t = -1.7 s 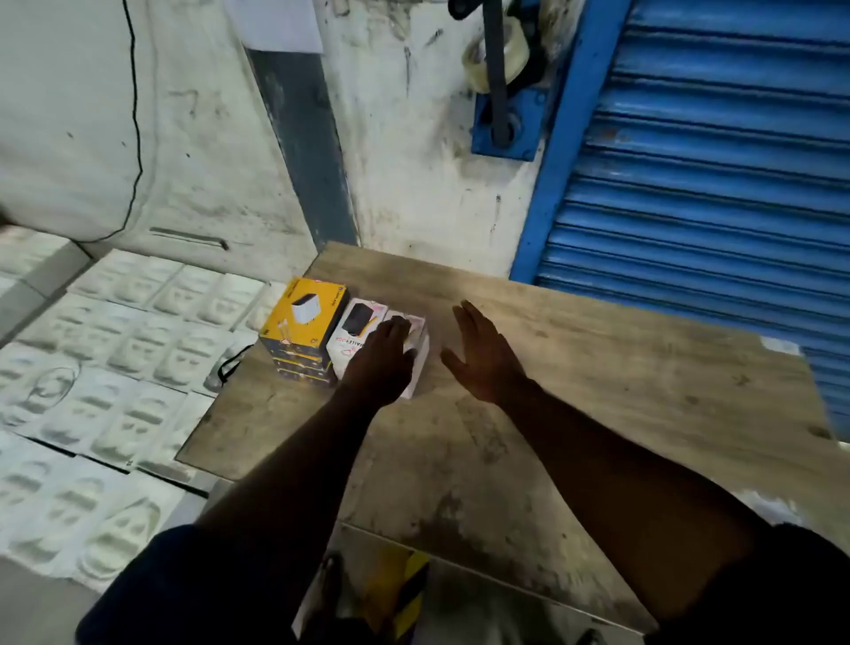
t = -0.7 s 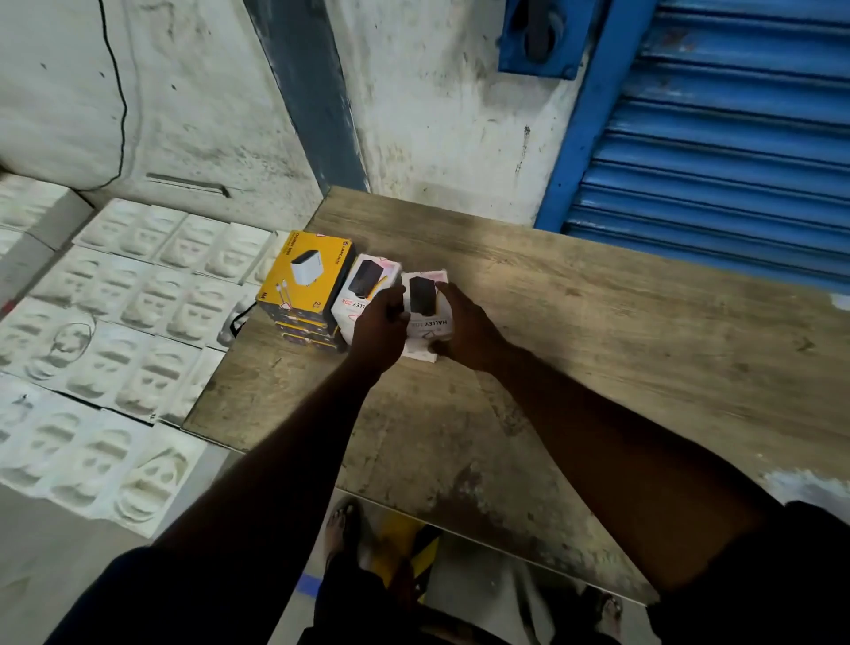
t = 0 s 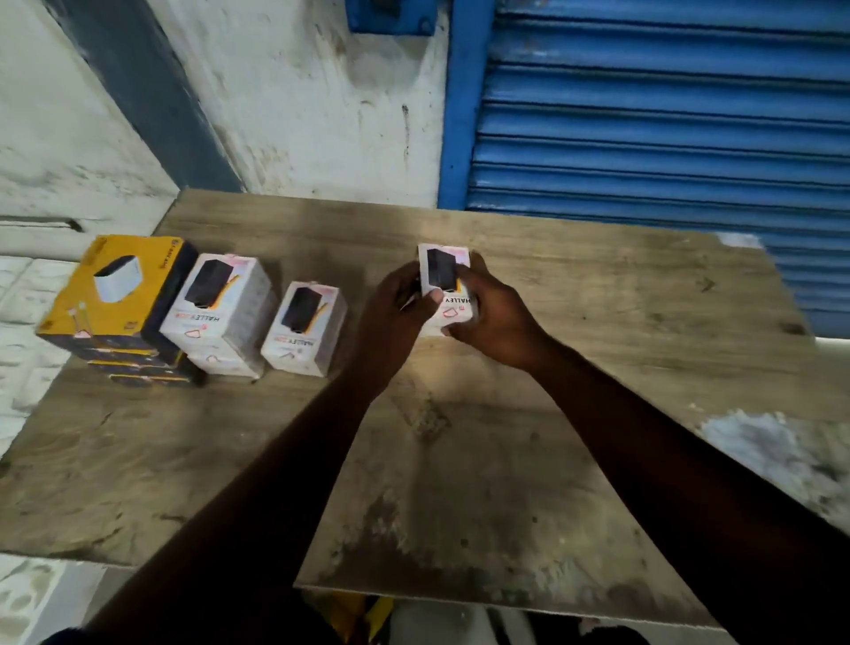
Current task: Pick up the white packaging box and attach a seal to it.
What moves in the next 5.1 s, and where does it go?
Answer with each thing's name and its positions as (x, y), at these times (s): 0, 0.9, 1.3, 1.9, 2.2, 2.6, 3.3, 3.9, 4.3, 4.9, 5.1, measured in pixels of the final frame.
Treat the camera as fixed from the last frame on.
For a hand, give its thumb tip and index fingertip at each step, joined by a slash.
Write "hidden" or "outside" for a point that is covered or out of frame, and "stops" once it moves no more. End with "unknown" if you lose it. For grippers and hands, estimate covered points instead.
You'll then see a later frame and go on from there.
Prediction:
white Halley 20K packaging box: (446, 285) (496, 307) (493, 338) (503, 350) (508, 346) (503, 367) (500, 389) (499, 395) stops
small red-bordered seal sticker: (450, 313) (496, 318) (492, 340) (503, 345) (509, 349) (504, 352) (499, 367) (496, 369) (495, 370) hidden hidden
left hand: (434, 294)/(434, 269) (485, 333)/(471, 289) (483, 354)/(467, 307) (487, 362)/(485, 332) (496, 365)/(489, 333) (490, 365)/(485, 341) (487, 363)/(480, 353) (482, 359)/(476, 361) (480, 356)/(474, 361) (484, 365)/(481, 366) (484, 366)/(480, 365)
right hand: (447, 333)/(449, 264) (494, 336)/(500, 280) (487, 358)/(496, 316) (500, 362)/(513, 328) (503, 362)/(510, 336) (503, 362)/(508, 344) (511, 369)/(506, 356) (508, 374)/(505, 358) (497, 382)/(500, 361) (509, 364)/(500, 363) (509, 361)/(500, 362)

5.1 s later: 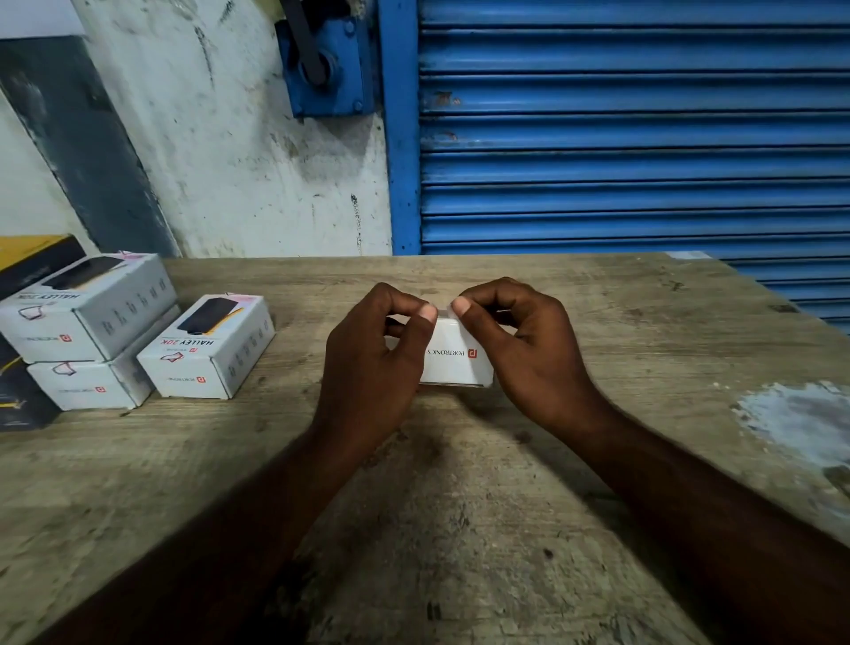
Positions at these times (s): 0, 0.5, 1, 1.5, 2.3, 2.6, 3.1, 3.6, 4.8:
small red-bordered seal sticker: hidden hidden (459, 307) (453, 310) (453, 313) (452, 317) (449, 323) (451, 325) (457, 327)
right hand: (460, 300)/(450, 310) (462, 295)/(455, 308) (467, 295)/(461, 296) (459, 304)/(459, 288) (462, 305)/(453, 308) (453, 312)/(451, 302) (452, 313)/(448, 318) (450, 313)/(448, 318) (445, 333)/(447, 316)

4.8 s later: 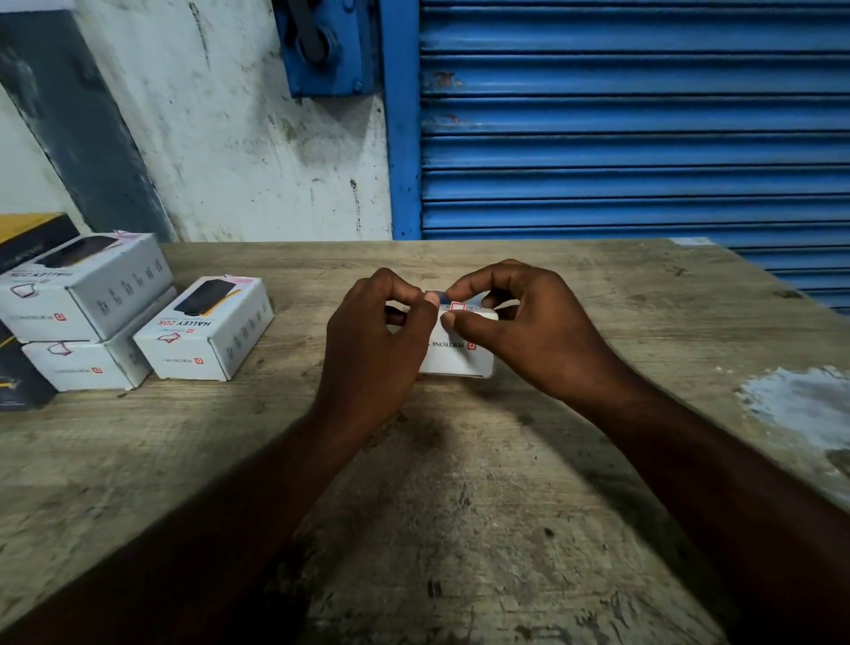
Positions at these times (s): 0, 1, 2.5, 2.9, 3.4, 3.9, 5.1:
white Halley 20K packaging box: (457, 335) (453, 333) (471, 320) (475, 327) (464, 319) (456, 311) (444, 320)
small red-bordered seal sticker: (458, 307) (460, 329) hidden (466, 357) (456, 347) (459, 329) (442, 302)
left hand: (428, 290)/(423, 304) (441, 318)/(447, 324) (451, 326)/(464, 276) (450, 331)/(469, 292) (443, 320)/(459, 285) (436, 312)/(444, 282) (428, 304)/(412, 268)
right hand: (446, 314)/(449, 296) (443, 345)/(455, 288) (464, 375)/(445, 314) (461, 345)/(447, 323) (456, 346)/(443, 321) (441, 357)/(492, 286) (455, 307)/(447, 288)

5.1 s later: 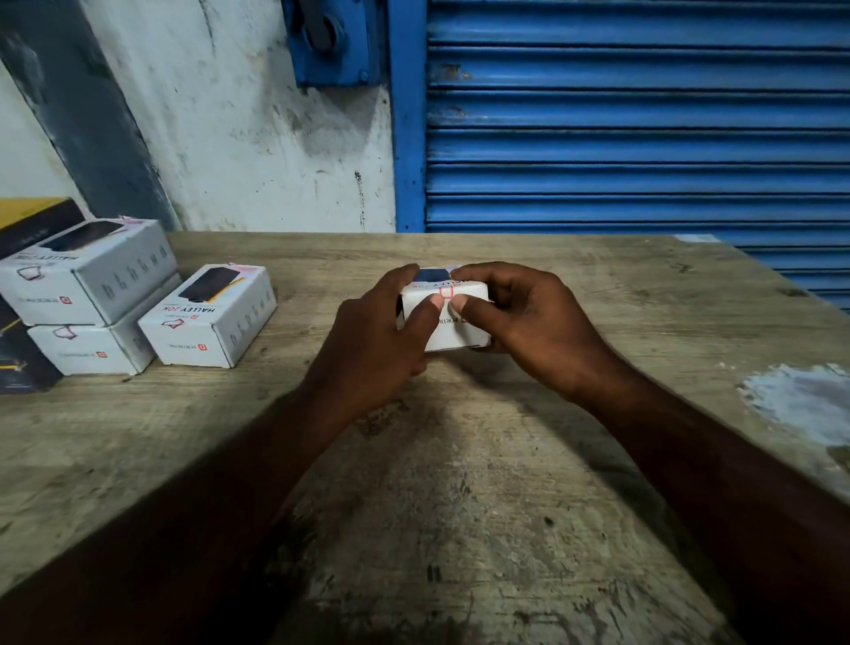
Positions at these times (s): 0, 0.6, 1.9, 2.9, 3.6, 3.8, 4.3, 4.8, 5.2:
white Halley 20K packaging box: (448, 310) (451, 308) (447, 276) (444, 284) (456, 284) (455, 284) (455, 276) (454, 281) (453, 299)
small red-bordered seal sticker: (446, 293) (451, 293) (460, 311) (489, 323) hidden hidden hidden hidden (452, 362)
small red-bordered seal sticker: hidden hidden hidden hidden (448, 255) (449, 256) (464, 272) stops
left hand: (433, 294)/(417, 258) (423, 290)/(423, 261) (440, 294)/(452, 240) (414, 284)/(389, 254) (443, 291)/(415, 254) (438, 290)/(417, 252) (442, 297)/(431, 248) (433, 304)/(427, 257) (433, 290)/(424, 247)
right hand: (459, 297)/(451, 278) (458, 294)/(459, 282) (465, 303)/(476, 271) (488, 308)/(472, 261) (477, 281)/(491, 242) (479, 283)/(489, 224) (472, 285)/(474, 246) (465, 298)/(471, 266) (463, 290)/(475, 261)

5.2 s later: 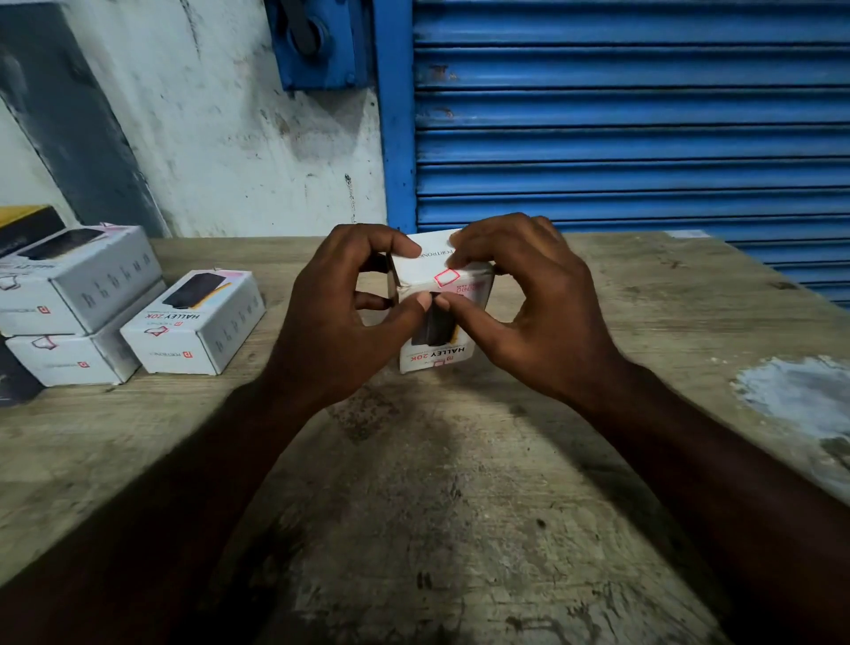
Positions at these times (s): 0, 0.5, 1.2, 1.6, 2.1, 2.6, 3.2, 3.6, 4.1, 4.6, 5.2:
white Halley 20K packaging box: (440, 299) (439, 301) (435, 311) (437, 319) stops
small red-bordered seal sticker: (440, 363) (438, 368) (432, 376) (435, 385) (442, 384) stops
right hand: (449, 290)/(460, 260) (454, 281)/(459, 262) (456, 280)/(459, 267) (463, 271)/(460, 266) (459, 279)/(454, 265) (458, 278)/(458, 260) (462, 269)/(459, 259) (458, 268)/(461, 258) (467, 265)/(467, 257) (462, 273)/(462, 261) (458, 272)/(467, 250)

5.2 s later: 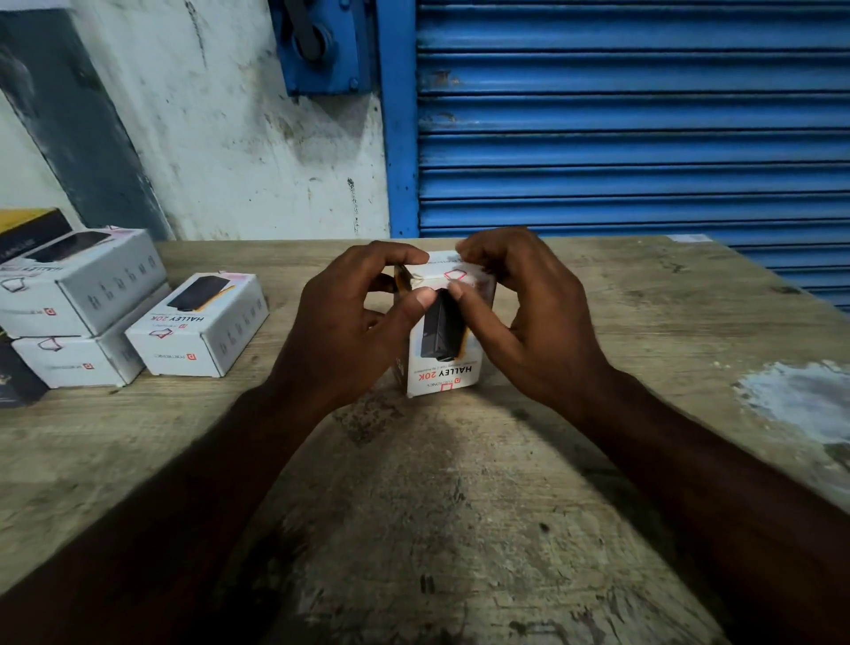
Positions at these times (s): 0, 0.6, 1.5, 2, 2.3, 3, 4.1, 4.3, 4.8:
right hand: (462, 276)/(470, 254) (469, 272)/(465, 269) (465, 267)/(453, 262) (457, 280)/(449, 268) (470, 262)/(460, 250) (463, 266)/(464, 228) (453, 289)/(450, 277) stops

